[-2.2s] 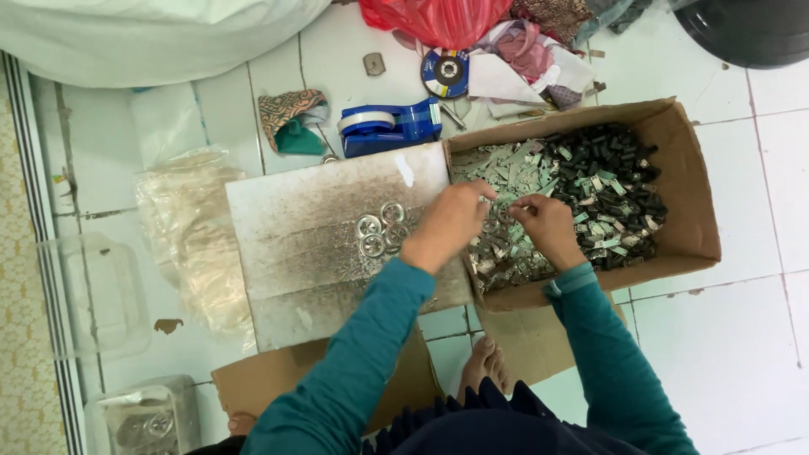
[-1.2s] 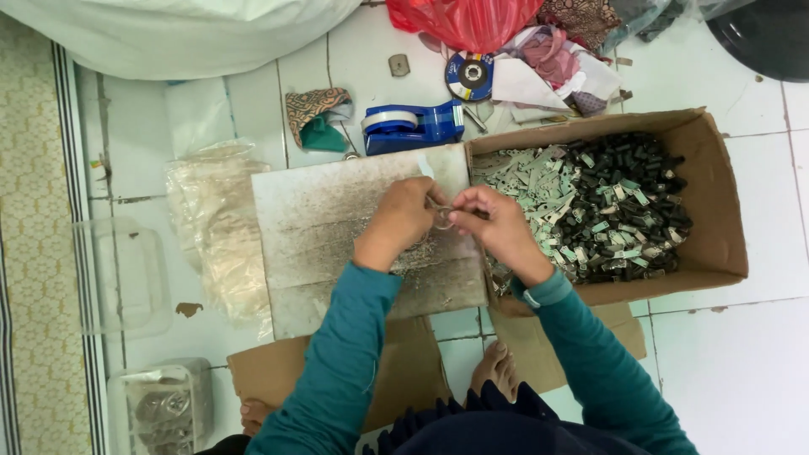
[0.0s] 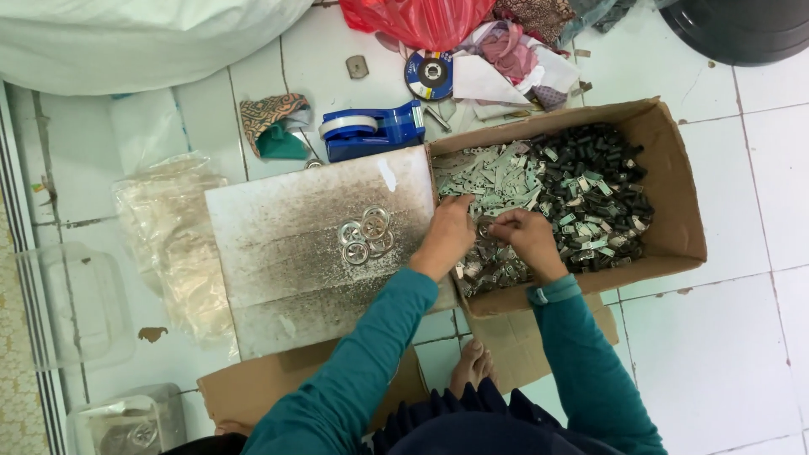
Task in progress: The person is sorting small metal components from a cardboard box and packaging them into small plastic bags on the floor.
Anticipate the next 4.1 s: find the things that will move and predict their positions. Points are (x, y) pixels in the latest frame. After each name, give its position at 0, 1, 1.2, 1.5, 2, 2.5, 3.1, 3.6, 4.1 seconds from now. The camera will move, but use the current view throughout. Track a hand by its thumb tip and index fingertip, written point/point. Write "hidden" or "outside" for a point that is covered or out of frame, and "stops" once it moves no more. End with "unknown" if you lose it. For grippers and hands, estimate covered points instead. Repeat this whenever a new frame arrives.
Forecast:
round silver metal ring: (484, 224) (395, 231) (375, 233) (375, 233) (375, 233) (375, 233) hidden hidden hidden
round silver metal ring: hidden hidden hidden hidden hidden (473, 222) (372, 221) (367, 234) (367, 234)
left hand: (470, 219)/(473, 198) (429, 210)/(438, 198) (481, 237)/(486, 229) (470, 233)/(472, 224) (471, 231)/(472, 222) (472, 228)/(472, 202) (366, 208)/(363, 195) (454, 228)/(463, 223) (438, 214)/(452, 200)
right hand: (489, 230)/(492, 227) (473, 201)/(474, 196) (481, 224)/(493, 215) (482, 245)/(485, 226) (483, 244)/(487, 230) (474, 224)/(479, 215) (436, 203)/(434, 193) (460, 211)/(471, 200) (499, 207)/(497, 201)

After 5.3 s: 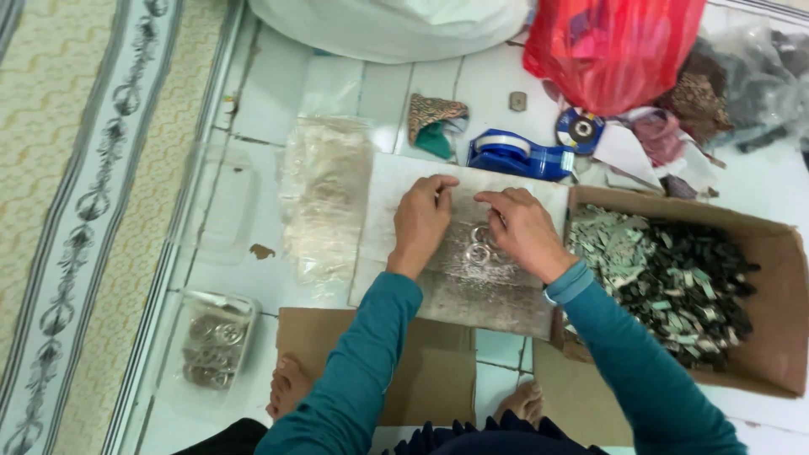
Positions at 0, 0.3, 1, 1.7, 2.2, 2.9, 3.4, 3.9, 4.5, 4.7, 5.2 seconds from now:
small clear plastic bag: hidden (334, 172) (326, 171) (357, 128) (477, 212) (528, 266) (493, 323) (483, 266) (514, 240) (505, 246) (498, 238)
round silver metal ring: hidden hidden hidden hidden hidden hidden hidden hidden hidden (509, 233) (549, 222)
left hand: (444, 192)/(454, 183) (319, 198)/(316, 179) (324, 185)/(320, 185) (258, 97)/(272, 98) (425, 226)/(407, 185) (592, 295)/(560, 245) (541, 309)/(518, 316) (479, 232)/(472, 218) (502, 228)/(519, 251) (492, 234)/(512, 230) (486, 233)/(500, 220)
right hand: (491, 212)/(476, 197) (376, 191)/(361, 187) (356, 180)/(344, 174) (408, 171)/(419, 127) (480, 199)/(510, 144) (566, 182)/(586, 194) (517, 267)/(530, 180) (499, 276)/(517, 181) (558, 214)/(549, 183) (498, 237)/(509, 213) (550, 221)/(547, 209)

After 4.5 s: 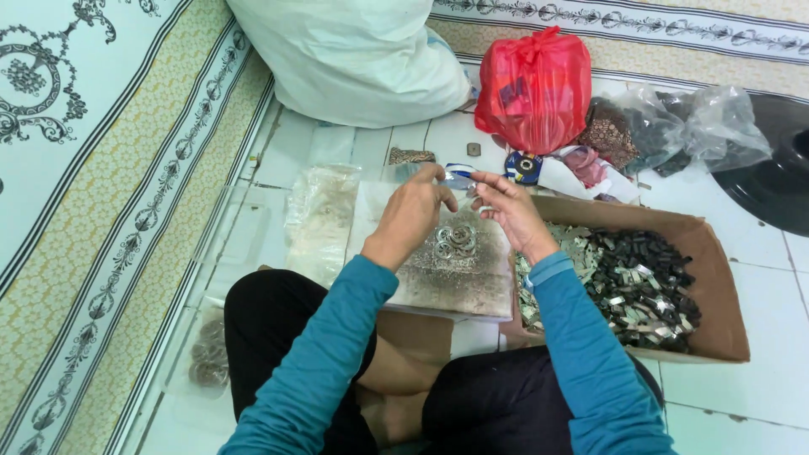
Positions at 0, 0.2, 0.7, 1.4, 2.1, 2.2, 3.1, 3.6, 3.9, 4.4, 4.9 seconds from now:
small clear plastic bag: (453, 215) (447, 219) (452, 232) (390, 179) (440, 220) (434, 204) (425, 225) (379, 191) (412, 215) (436, 230) (397, 206)
round silver metal ring: hidden (463, 232) (487, 214) hidden hidden hidden hidden hidden hidden hidden hidden
round silver metal ring: hidden hidden hidden hidden hidden hidden hidden hidden (458, 239) (465, 201) hidden
left hand: (437, 198)/(451, 214) (432, 207)/(448, 205) (441, 226)/(452, 218) (356, 186)/(371, 148) (430, 213)/(434, 196) (411, 205)/(419, 184) (433, 223)/(436, 203) (345, 188)/(362, 158) (389, 207)/(405, 186) (433, 215)/(439, 200) (366, 198)/(384, 167)
right hand: (478, 190)/(473, 175) (453, 234)/(462, 218) (486, 212)/(485, 205) (469, 244)/(473, 224) (475, 206)/(468, 190) (476, 214)/(472, 201) (453, 209)/(457, 196) (453, 233)/(455, 218) (456, 235)/(458, 231) (477, 199)/(472, 190) (449, 242)/(453, 227)

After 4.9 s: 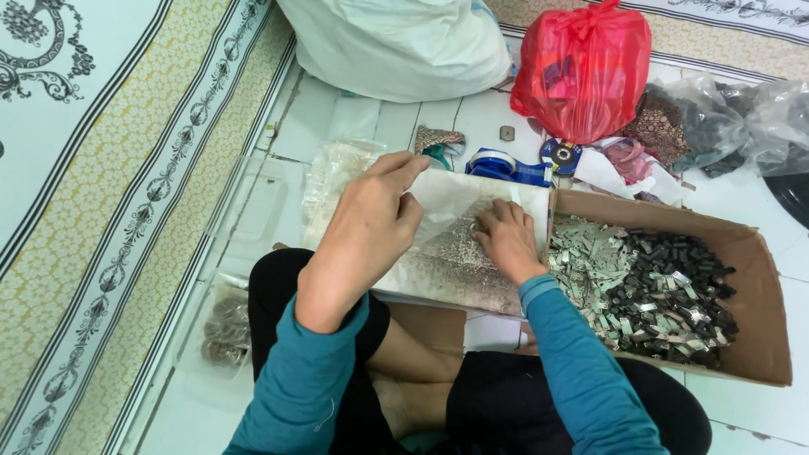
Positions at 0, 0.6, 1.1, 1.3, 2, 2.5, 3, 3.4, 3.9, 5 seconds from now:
small clear plastic bag: (440, 206) (481, 215) (450, 200) (470, 211) (459, 196) (476, 215) (464, 201) (469, 202) (486, 218) (479, 189)
round silver metal ring: (482, 227) (484, 209) hidden hidden hidden hidden hidden hidden hidden hidden
round silver metal ring: hidden hidden hidden hidden (504, 231) (538, 181) hidden hidden hidden hidden
round silver metal ring: hidden hidden hidden hidden hidden hidden hidden (499, 244) (496, 196) hidden
left hand: (406, 195)/(426, 159) (471, 211)/(475, 190) (417, 196)/(432, 162) (452, 209)/(459, 182) (431, 196)/(444, 158) (460, 215)/(470, 185) (440, 189)/(448, 154) (443, 205)/(452, 172) (477, 205)/(480, 177) (473, 183)/(478, 155)
right hand: (474, 235)/(479, 219) (501, 197)/(509, 185) (504, 250)/(515, 233) (516, 228)/(520, 220) (498, 233)/(504, 219) (545, 181)/(550, 169) (505, 219)/(509, 209) (493, 254)/(506, 237) (516, 190)/(522, 175) (473, 252)/(486, 244)

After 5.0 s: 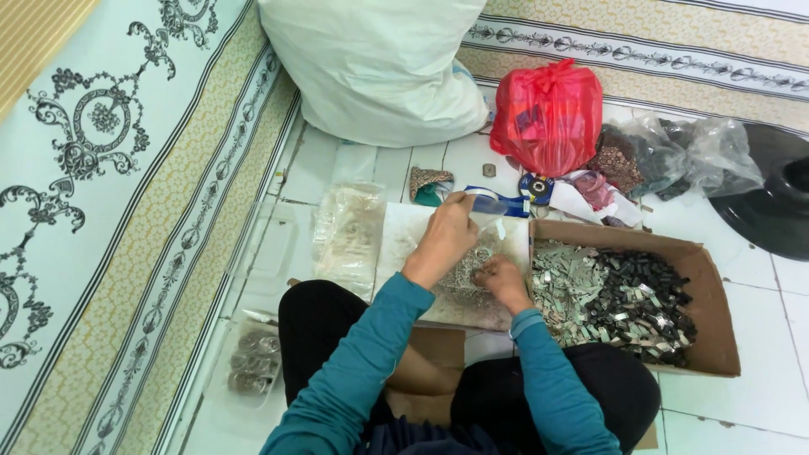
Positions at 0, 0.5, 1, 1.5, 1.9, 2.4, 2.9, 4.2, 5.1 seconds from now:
small clear plastic bag: (478, 227) (479, 235) (478, 243) (461, 233) (448, 227) (451, 230) (470, 230) (483, 249) (447, 265)
left hand: (473, 223)/(475, 201) (464, 226)/(467, 202) (462, 230)/(465, 206) (446, 212)/(447, 192) (429, 201)/(427, 166) (405, 235)/(408, 214) (390, 254)/(394, 233) (460, 270)/(464, 267) (455, 278)/(460, 254)
right hand: (473, 277)/(484, 269) (503, 212)/(509, 200) (496, 245)/(503, 241) (473, 244)/(489, 197) (444, 227)/(450, 212) (449, 229)/(461, 225) (481, 218)/(486, 216) (519, 224)/(517, 216) (484, 316)/(468, 297)

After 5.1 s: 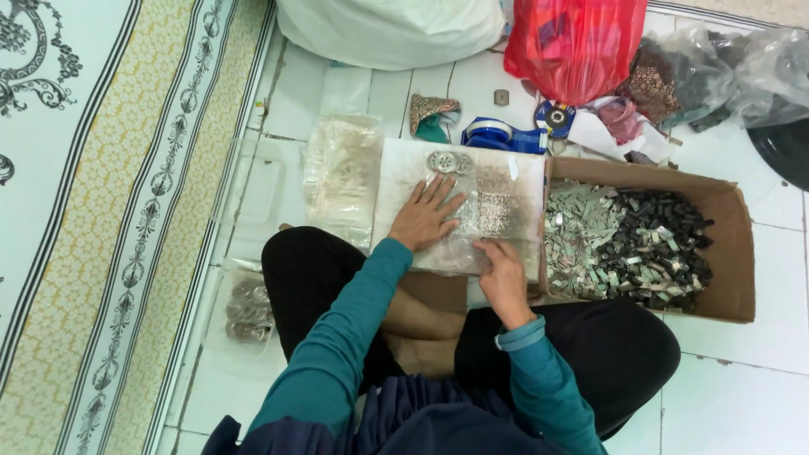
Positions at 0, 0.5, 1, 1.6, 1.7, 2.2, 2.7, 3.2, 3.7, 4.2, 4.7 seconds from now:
small clear plastic bag: (451, 209) (449, 209) (448, 212) (446, 214) (446, 215) (445, 216) (441, 219) stops
left hand: (460, 222)/(466, 196) (457, 217)/(464, 197) (456, 218)/(465, 197) (447, 236)/(456, 208) (445, 252)/(453, 225) (423, 270)/(439, 247) (421, 256)/(426, 253) (421, 234)/(423, 240) (426, 242)/(424, 218) (433, 249)/(432, 246) (427, 251)/(429, 245)
right hand: (492, 264)/(474, 243) (477, 263)/(468, 233) (445, 267)/(435, 245) (481, 262)/(463, 235) (466, 262)/(448, 233) (479, 285)/(456, 244) (455, 266)/(451, 261) (458, 228)/(456, 224) (454, 219)/(466, 212) (465, 247)/(452, 227) (449, 248)/(444, 243)

